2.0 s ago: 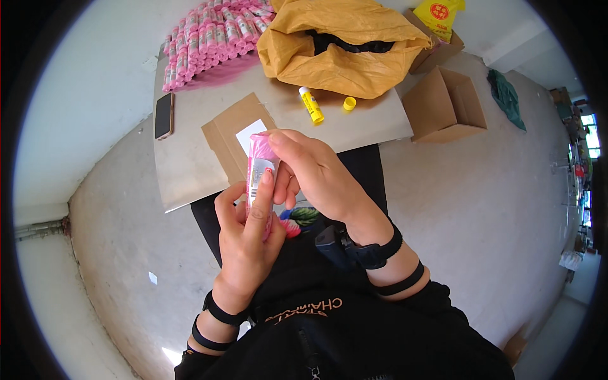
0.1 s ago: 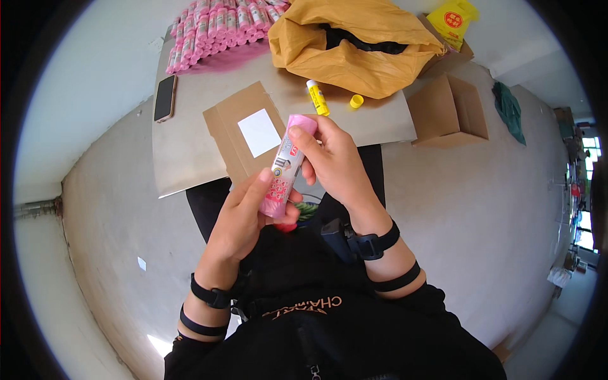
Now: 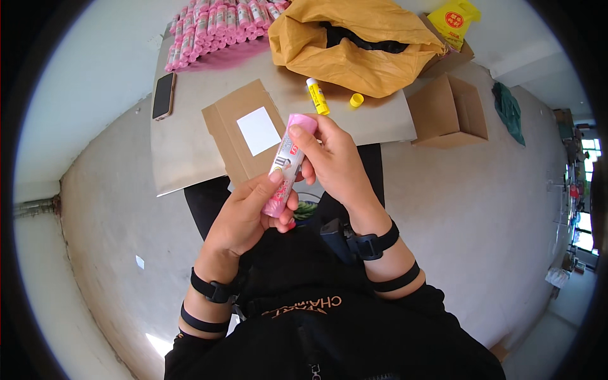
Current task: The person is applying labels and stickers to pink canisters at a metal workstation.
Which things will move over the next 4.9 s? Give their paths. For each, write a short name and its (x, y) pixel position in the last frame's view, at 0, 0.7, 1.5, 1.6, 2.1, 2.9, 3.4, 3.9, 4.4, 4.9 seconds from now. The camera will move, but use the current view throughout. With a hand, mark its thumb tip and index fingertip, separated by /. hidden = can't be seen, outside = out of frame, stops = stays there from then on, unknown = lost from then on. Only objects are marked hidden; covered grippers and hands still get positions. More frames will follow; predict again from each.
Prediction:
pink roll with printed label: (288, 165) (269, 159) (252, 194) (251, 195) (247, 195) (248, 195) (252, 200) (250, 199) (250, 202) (246, 199)
left hand: (270, 170)/(295, 180) (247, 172)/(260, 168) (231, 171)/(254, 160) (222, 170)/(254, 161) (219, 172)/(249, 151) (220, 169)/(258, 151) (222, 175)/(260, 166) (219, 172)/(259, 169) (217, 172)/(261, 171) (212, 172)/(254, 180)
right hand: (293, 130)/(293, 128) (294, 137)/(287, 127) (252, 216)/(242, 199) (252, 223)/(241, 204) (249, 188)/(239, 206) (270, 167)/(266, 162) (240, 173)/(239, 166) (244, 175)/(239, 166) (236, 179)/(236, 161) (250, 169)/(240, 161)

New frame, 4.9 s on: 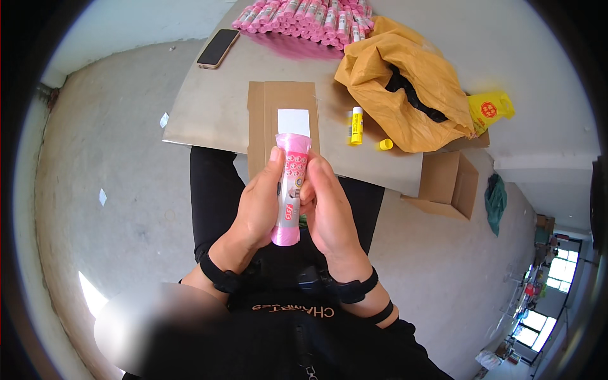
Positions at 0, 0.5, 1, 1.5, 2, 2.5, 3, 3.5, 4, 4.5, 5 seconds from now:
pink roll with printed label: (291, 189) (290, 188) (291, 185) (288, 176) (294, 183) (290, 172) (294, 168) (295, 165) (288, 171) (283, 172) (343, 44)
left hand: (273, 148)/(308, 176) (273, 145)/(308, 184) (243, 141)/(306, 170) (295, 156)/(301, 139) (297, 144)/(308, 156) (275, 121)/(293, 138) (288, 122)/(298, 132) (281, 118)/(296, 125) (260, 116)/(288, 132) (253, 114)/(261, 115) (231, 116)/(223, 105)
right hand: (313, 165)/(295, 151) (279, 173)/(292, 151) (270, 192)/(295, 145) (285, 199)/(299, 167) (287, 181)/(279, 167) (284, 175)/(278, 153) (292, 146)/(285, 152) (296, 139)/(282, 143) (277, 165)/(271, 153) (284, 157)/(273, 145) (342, 29)/(337, 31)

